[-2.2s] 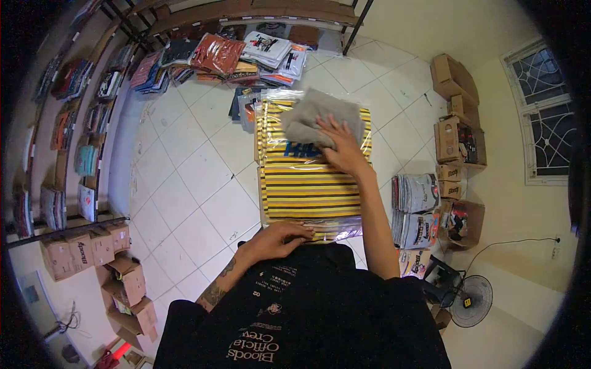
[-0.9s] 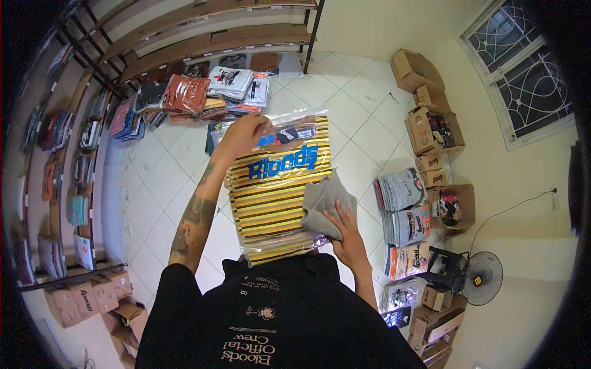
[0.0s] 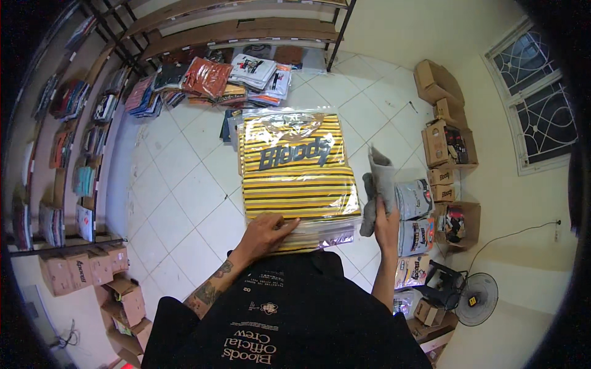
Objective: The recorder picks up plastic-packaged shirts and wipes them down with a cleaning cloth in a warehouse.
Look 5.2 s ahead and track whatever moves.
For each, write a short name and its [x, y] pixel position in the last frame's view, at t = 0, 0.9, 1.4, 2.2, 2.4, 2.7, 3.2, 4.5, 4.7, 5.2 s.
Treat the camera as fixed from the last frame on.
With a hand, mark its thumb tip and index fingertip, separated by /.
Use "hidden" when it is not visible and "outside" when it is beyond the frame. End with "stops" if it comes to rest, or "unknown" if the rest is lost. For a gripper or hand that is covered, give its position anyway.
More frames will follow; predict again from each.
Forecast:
grey cleaning cloth: [379, 189] [286, 179] [325, 180] [318, 180] [329, 172] [272, 173] [325, 188] [286, 166] [272, 183] [324, 169]
bagged yellow striped shirt with blue logo: [300, 201] [312, 207] [289, 204] [286, 205] [292, 204] [321, 201] [285, 204] [315, 202] [329, 200] [293, 204]
left hand: [285, 232]/[301, 219] [286, 242]/[294, 231] [289, 243]/[300, 228] [290, 243]/[300, 229] [290, 243]/[300, 227] [287, 243]/[293, 232] [287, 242]/[297, 230] [286, 241]/[294, 229] [286, 243]/[288, 234] [287, 242]/[300, 227]
right hand: [376, 203]/[375, 191] [293, 215]/[268, 189] [320, 216]/[304, 185] [324, 218]/[300, 191] [328, 207]/[312, 177] [272, 209]/[247, 185] [326, 224]/[305, 196] [280, 202]/[263, 173] [277, 217]/[253, 194] [317, 200]/[305, 170]

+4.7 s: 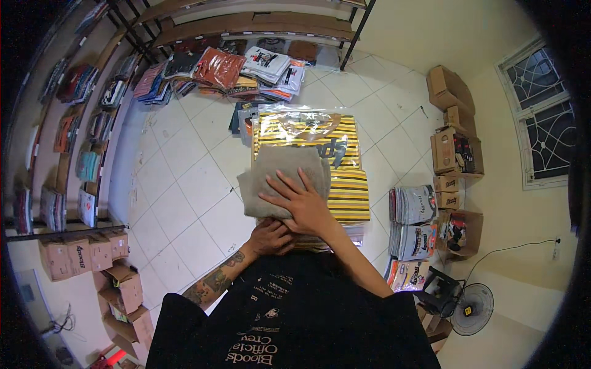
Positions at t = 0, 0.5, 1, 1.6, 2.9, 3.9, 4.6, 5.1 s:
grey cleaning cloth: [284, 182] [337, 170] [288, 184] [339, 171] [305, 132] [287, 124] [337, 131] [305, 135]
bagged yellow striped shirt with blue logo: [337, 201] [299, 201] [342, 200] [304, 201] [305, 195] [306, 192] [311, 193] [314, 193]
left hand: [293, 242]/[296, 234] [294, 241]/[308, 227] [292, 242]/[296, 234] [295, 240]/[307, 226] [296, 242]/[308, 227] [301, 198]/[286, 177] [301, 194]/[280, 173] [301, 194]/[280, 173]
right hand: [286, 216]/[263, 192] [327, 201]/[318, 170] [294, 222]/[268, 198] [324, 201]/[316, 170] [283, 154]/[280, 127] [275, 152]/[262, 129] [312, 138]/[318, 113] [292, 163]/[287, 137]

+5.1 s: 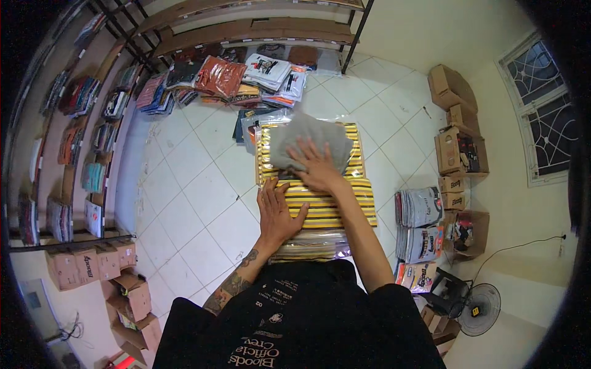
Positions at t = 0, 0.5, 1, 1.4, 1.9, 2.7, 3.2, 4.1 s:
grey cleaning cloth: [309, 145] [333, 135] [308, 150] [338, 140] [292, 153] [365, 169] [380, 199] [353, 180]
bagged yellow striped shirt with grey logo: [282, 171] [282, 171] [282, 171] [282, 171] [282, 171] [316, 168] [327, 178] [295, 220]
left hand: [306, 204]/[285, 185] [308, 203]/[287, 184] [306, 205]/[287, 183] [305, 204]/[286, 184] [306, 205]/[286, 186] [299, 129]/[287, 120] [296, 120]/[292, 118] [298, 243]/[306, 231]
right hand: [297, 173]/[292, 147] [305, 141]/[311, 119] [296, 178]/[289, 158] [313, 148]/[322, 124] [282, 177]/[278, 161] [367, 175]/[371, 179] [387, 196]/[382, 197] [337, 200]/[333, 176]

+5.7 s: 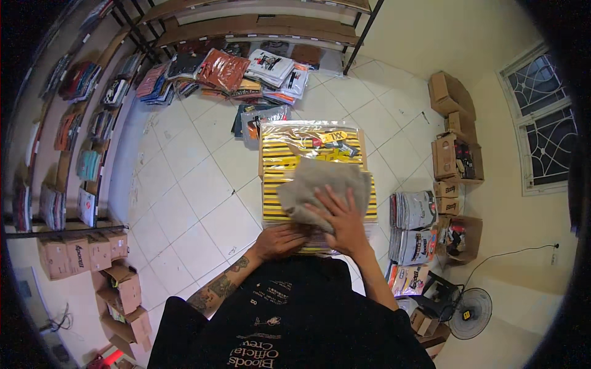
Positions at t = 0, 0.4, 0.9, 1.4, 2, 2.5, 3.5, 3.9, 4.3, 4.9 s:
grey cleaning cloth: [324, 191] [328, 176] [320, 191] [312, 177] [338, 189] [328, 143] [321, 141] [322, 148] [345, 144] [336, 147]
bagged yellow striped shirt with grey logo: [282, 210] [296, 207] [279, 211] [341, 207] [292, 205] [313, 197] stops
right hand: [326, 230]/[307, 203] [306, 200]/[298, 170] [319, 229]/[303, 202] [293, 204]/[285, 174] [327, 224]/[320, 190] [304, 161]/[304, 138] [294, 158]/[296, 138] [309, 164]/[317, 157] [319, 153]/[325, 136] [318, 162]/[328, 150]

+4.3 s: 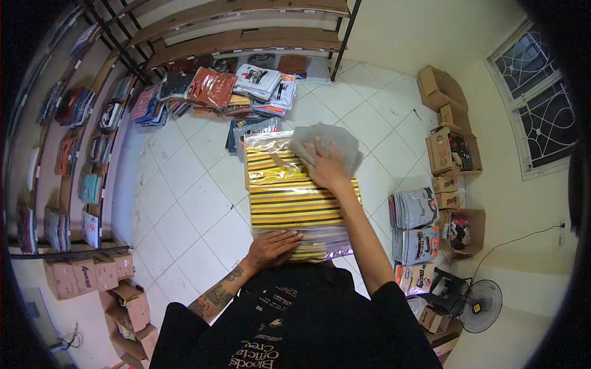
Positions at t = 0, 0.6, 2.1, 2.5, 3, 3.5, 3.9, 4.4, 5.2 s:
grey cleaning cloth: [326, 150] [316, 155] [389, 186] [385, 200] [333, 179] [312, 217] [344, 216] [378, 245] [299, 175]
bagged yellow striped shirt with blue logo: hidden hidden [310, 198] hidden hidden hidden hidden [291, 228] [291, 228]
bagged yellow striped shirt with grey logo: [303, 207] [302, 209] [306, 181] hidden hidden hidden hidden hidden hidden
bagged yellow striped shirt with red logo: hidden hidden [307, 220] [300, 192] [294, 193] [298, 190] [298, 194] [299, 170] [304, 168]
left hand: [290, 248]/[298, 241] [292, 248]/[300, 240] [282, 206]/[289, 188] [276, 154]/[278, 142] [265, 229]/[267, 212] [263, 265]/[271, 237] [261, 251]/[277, 240] [253, 152]/[251, 160] [266, 151]/[264, 166]
right hand: [300, 162]/[306, 144] [299, 171]/[310, 159] [405, 178]/[395, 183] [407, 195]/[394, 193] [316, 203]/[315, 180] [311, 256]/[290, 237] [357, 242]/[354, 227] [404, 243]/[389, 236] [280, 186]/[298, 157]

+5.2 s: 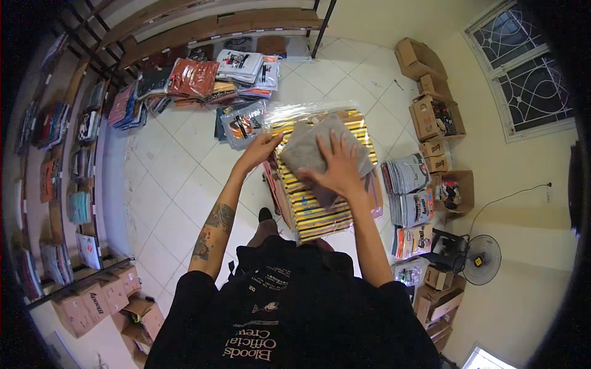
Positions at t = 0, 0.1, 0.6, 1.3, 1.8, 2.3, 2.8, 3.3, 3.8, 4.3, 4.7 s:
grey cleaning cloth: [325, 155] [321, 153] [314, 150] [352, 137] [327, 157] [329, 132] [344, 153] [323, 137] [335, 157] [337, 136] [303, 179]
bagged yellow striped shirt with red logo: [321, 148] [323, 146] [328, 141] [307, 147] [314, 144] [308, 147] [307, 147] [314, 146] [312, 142] [309, 147] [315, 139]
left hand: [282, 134]/[279, 150] [282, 136]/[278, 152] [273, 133]/[277, 145] [270, 131]/[271, 144] [270, 131]/[271, 143] [271, 130]/[272, 141] [271, 129]/[273, 141] [268, 131]/[269, 139] [271, 130]/[272, 141] [270, 128]/[272, 140] [268, 130]/[269, 146]
right hand: [308, 167]/[321, 137] [294, 166]/[306, 135] [290, 159]/[284, 140] [337, 142]/[337, 124] [319, 173]/[307, 159] [307, 134]/[307, 118] [328, 164]/[327, 149] [300, 143]/[299, 124] [316, 169]/[314, 153] [314, 142]/[315, 126] [291, 205]/[281, 189]

